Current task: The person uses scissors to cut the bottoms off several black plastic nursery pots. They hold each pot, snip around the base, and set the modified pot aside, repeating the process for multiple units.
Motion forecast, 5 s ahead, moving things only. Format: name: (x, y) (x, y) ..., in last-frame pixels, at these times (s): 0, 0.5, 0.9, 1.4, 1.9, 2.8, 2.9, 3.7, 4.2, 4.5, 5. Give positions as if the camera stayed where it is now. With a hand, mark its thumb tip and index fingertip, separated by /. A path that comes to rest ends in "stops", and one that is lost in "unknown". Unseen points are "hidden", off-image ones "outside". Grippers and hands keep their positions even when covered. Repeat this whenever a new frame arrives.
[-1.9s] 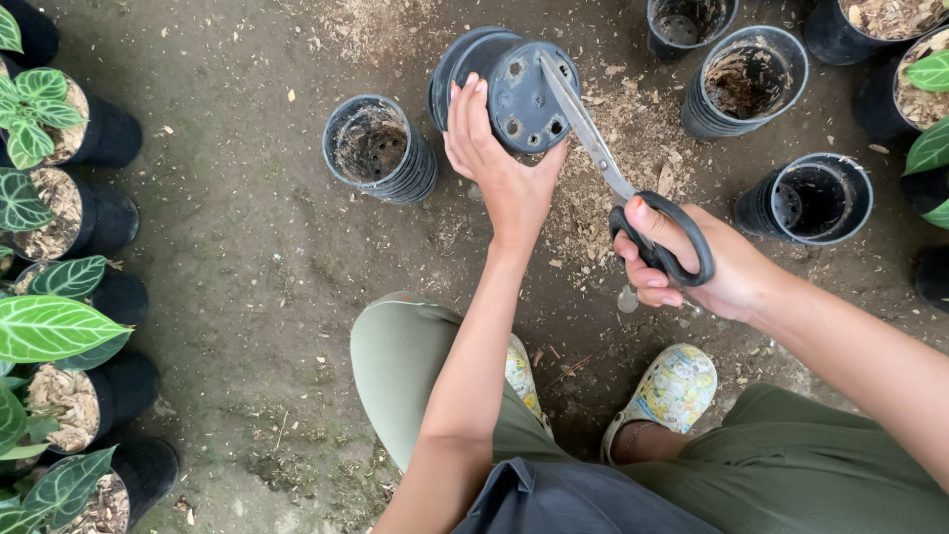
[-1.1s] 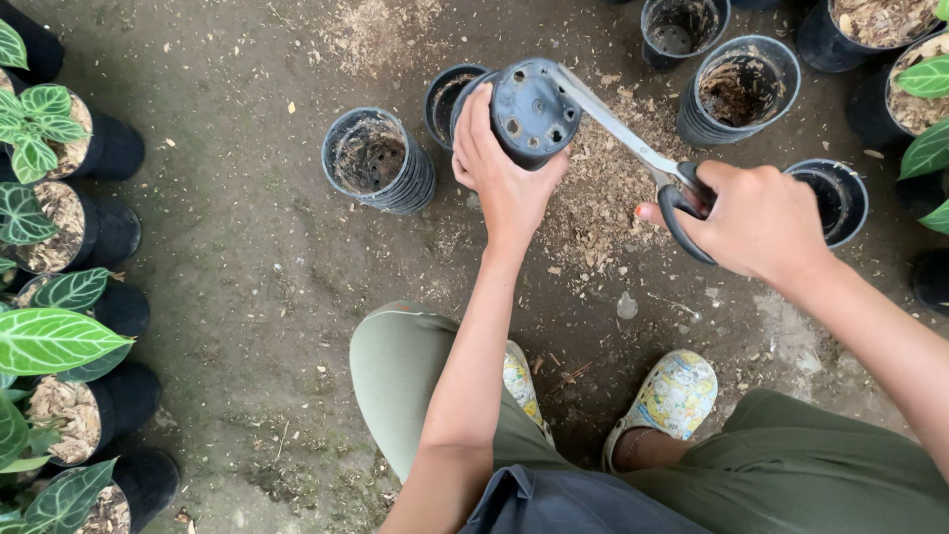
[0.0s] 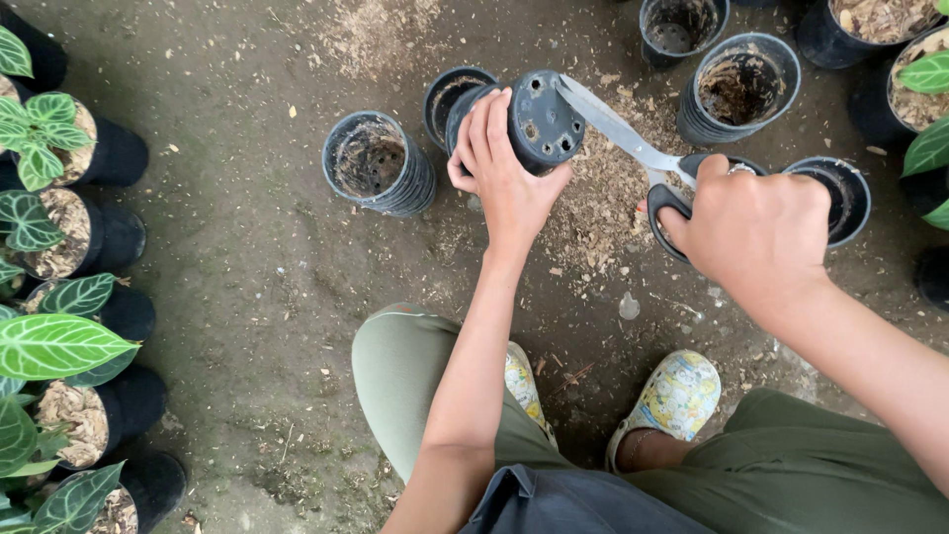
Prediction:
black-handled scissors: (658, 162) (659, 163) (668, 165) (666, 145) (672, 143) (683, 146) (686, 145) (679, 146) (688, 153) (680, 148) (682, 143)
left hand: (563, 162)/(503, 94) (566, 163)/(494, 94) (568, 152)/(477, 90) (566, 151)/(482, 89) (564, 156)/(490, 86) (571, 170)/(503, 87) (572, 170)/(503, 88) (558, 180)/(507, 91) stops
right hand: (655, 215)/(727, 211) (662, 209)/(723, 200) (646, 206)/(706, 234) (667, 196)/(754, 188) (674, 188)/(756, 185) (695, 195)/(754, 184) (684, 182)/(739, 186) (695, 192)/(760, 181) (667, 195)/(721, 188) (695, 188)/(753, 172) (702, 189)/(763, 179)

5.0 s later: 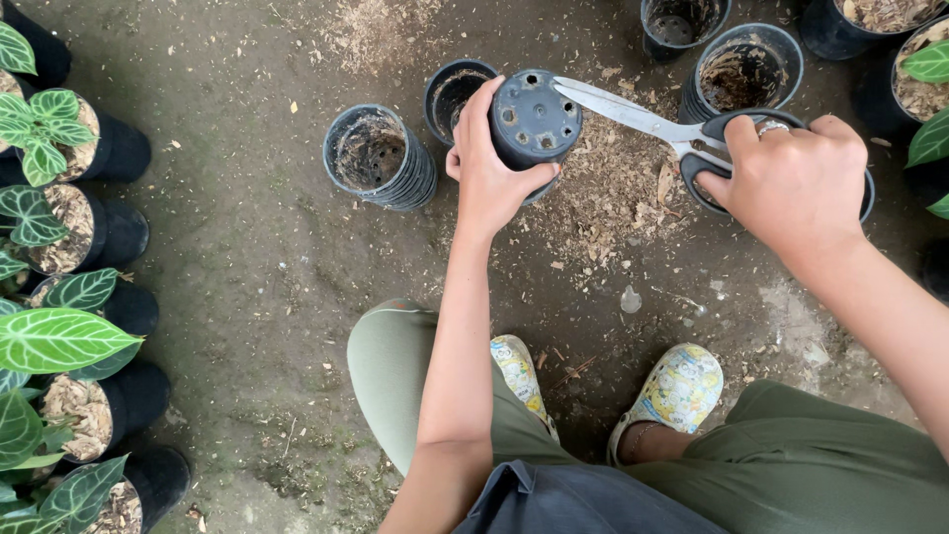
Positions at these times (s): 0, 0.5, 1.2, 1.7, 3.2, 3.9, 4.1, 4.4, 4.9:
black-handled scissors: (678, 133) (678, 146) (670, 140) (682, 139) (661, 143) (664, 152) (659, 152) (665, 147) (667, 161)
right hand: (699, 180)/(760, 168) (697, 190)/(745, 165) (680, 179)/(738, 156) (694, 173)/(758, 157) (666, 184)/(739, 182) (652, 200)/(718, 192) (654, 195)/(723, 191) (670, 189)/(731, 175) (668, 194)/(720, 196)

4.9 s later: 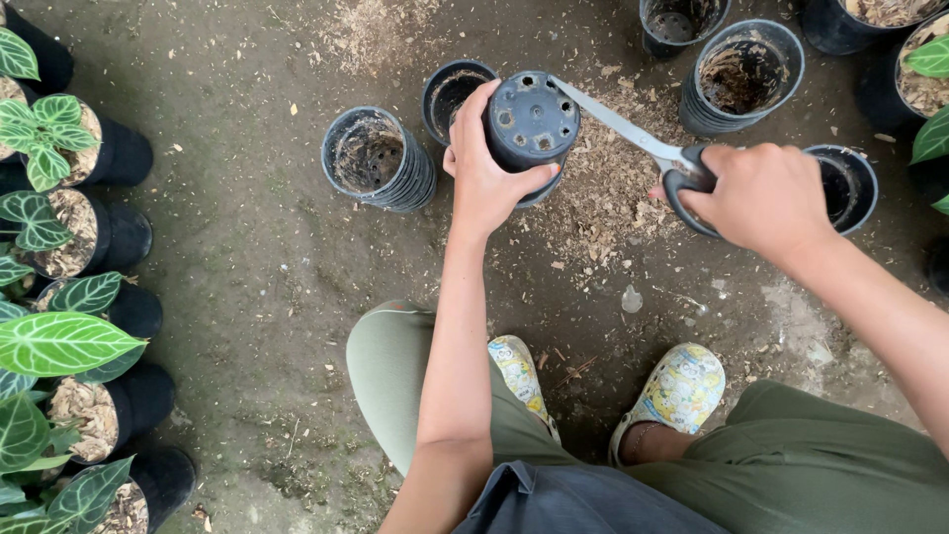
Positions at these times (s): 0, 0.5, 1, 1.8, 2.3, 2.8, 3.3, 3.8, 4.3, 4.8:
black plastic nursery pot: (531, 128) (530, 123) (531, 127) (527, 114) (510, 94) (511, 93) (520, 96) (525, 109) (521, 104) (531, 113)
black-handled scissors: (667, 154) (659, 155) (659, 146) (664, 153) (633, 173) (632, 172) (632, 177) (655, 175) (673, 145) (677, 162)
left hand: (552, 174)/(495, 86) (554, 170)/(492, 83) (554, 173)/(494, 85) (552, 165)/(486, 80) (547, 144)/(468, 76) (550, 144)/(470, 76) (554, 144)/(469, 75) (557, 158)/(483, 78) (553, 154)/(473, 76) (560, 146)/(475, 87)
right hand: (668, 188)/(721, 189) (647, 205)/(721, 206) (659, 191)/(722, 175) (668, 168)/(673, 226) (671, 176)/(656, 250) (661, 181)/(654, 245) (630, 201)/(665, 244) (654, 195)/(686, 233) (654, 197)/(719, 205) (667, 194)/(676, 216)

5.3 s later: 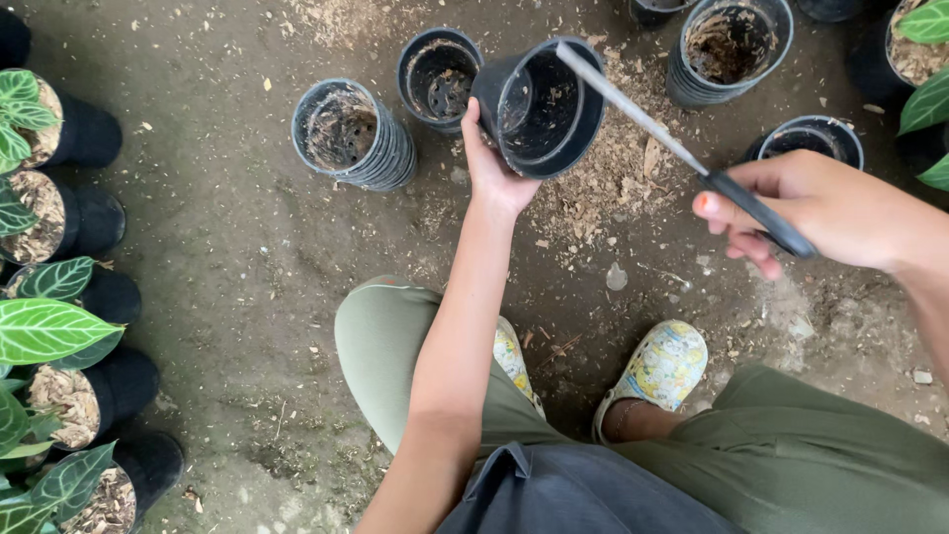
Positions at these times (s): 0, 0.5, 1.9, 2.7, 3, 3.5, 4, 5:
black plastic nursery pot: (540, 107) (571, 102) (569, 110) (525, 95) (517, 88) (516, 76) (515, 77) (618, 83)
black-handled scissors: (700, 169) (666, 161) (616, 147) (693, 132) (687, 130) (654, 146) (663, 130) (716, 55)
left hand: (468, 102)/(527, 92) (494, 99)/(559, 87) (493, 101)/(555, 96) (538, 105)/(462, 90) (565, 113)/(461, 68) (567, 117)/(472, 66) (562, 112)/(473, 69) (614, 148)/(540, 64)
right hand: (694, 204)/(719, 234) (646, 191)/(697, 235) (598, 175)/(669, 226) (678, 159)/(726, 199) (678, 169)/(728, 204) (660, 198)/(737, 190) (669, 183)/(737, 174) (685, 108)/(679, 63)

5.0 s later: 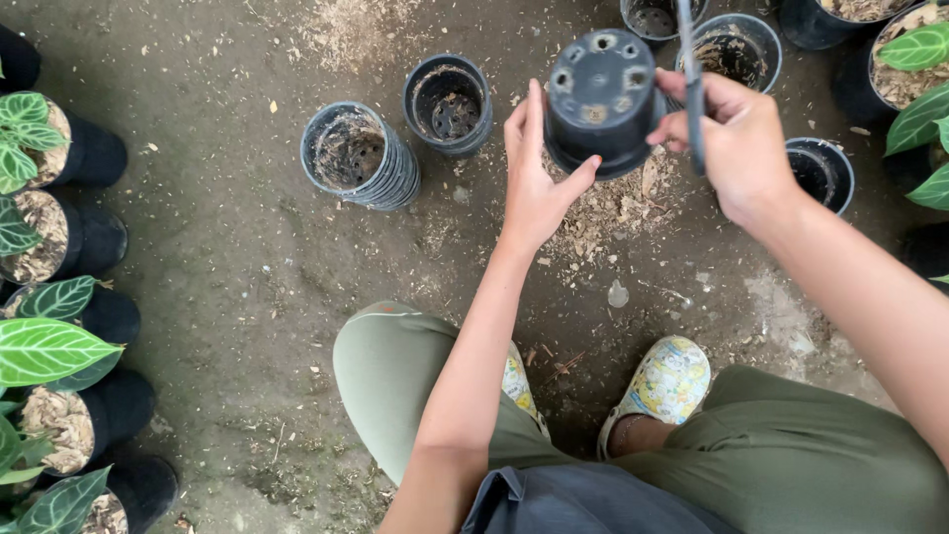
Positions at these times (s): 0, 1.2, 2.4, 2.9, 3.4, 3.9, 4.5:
black plastic nursery pot: (602, 101) (516, 98) (513, 98) (515, 101) (532, 103) (522, 101) (518, 99)
black-handled scissors: (692, 74) (602, 199) (586, 198) (594, 197) (642, 168) (621, 188) (607, 185)
left hand: (600, 163)/(526, 83) (559, 133)/(463, 80) (565, 131)/(457, 81) (564, 134)/(464, 82) (573, 147)/(487, 82) (566, 138)/(477, 78) (559, 140)/(472, 82)
right hand: (666, 124)/(658, 82) (629, 203)/(585, 269) (622, 194)/(588, 278) (611, 212)/(625, 264) (645, 204)/(676, 181) (643, 198)/(645, 255) (643, 186)/(640, 249)

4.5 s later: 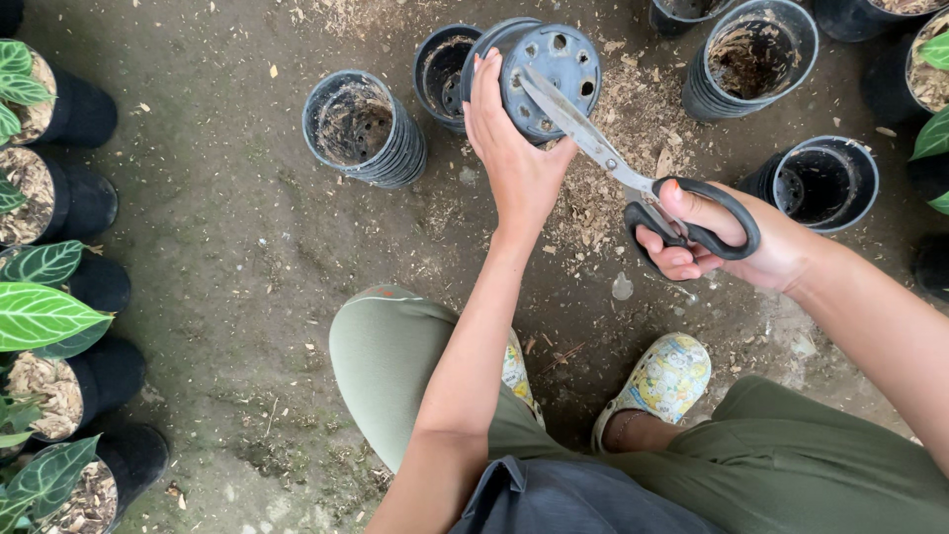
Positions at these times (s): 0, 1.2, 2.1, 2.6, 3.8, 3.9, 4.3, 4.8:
black plastic nursery pot: (540, 80) (540, 88) (511, 83) (532, 81) (526, 98) (526, 100) (529, 107) (541, 96)
black-handled scissors: (630, 178) (651, 183) (619, 203) (626, 200) (651, 163) (651, 161) (650, 162) (660, 178)
left hand: (579, 127)/(491, 59) (585, 134)/(485, 65) (560, 118)/(464, 67) (578, 128)/(478, 58) (570, 132)/(486, 64) (567, 137)/(489, 66) (567, 146)/(497, 68) (577, 141)/(497, 64)
right hand: (670, 181)/(660, 247) (673, 190)/(674, 250) (641, 209)/(651, 269) (633, 233)/(674, 267) (659, 204)/(719, 174) (656, 200)/(719, 172) (665, 206)/(724, 192) (644, 212)/(686, 231)

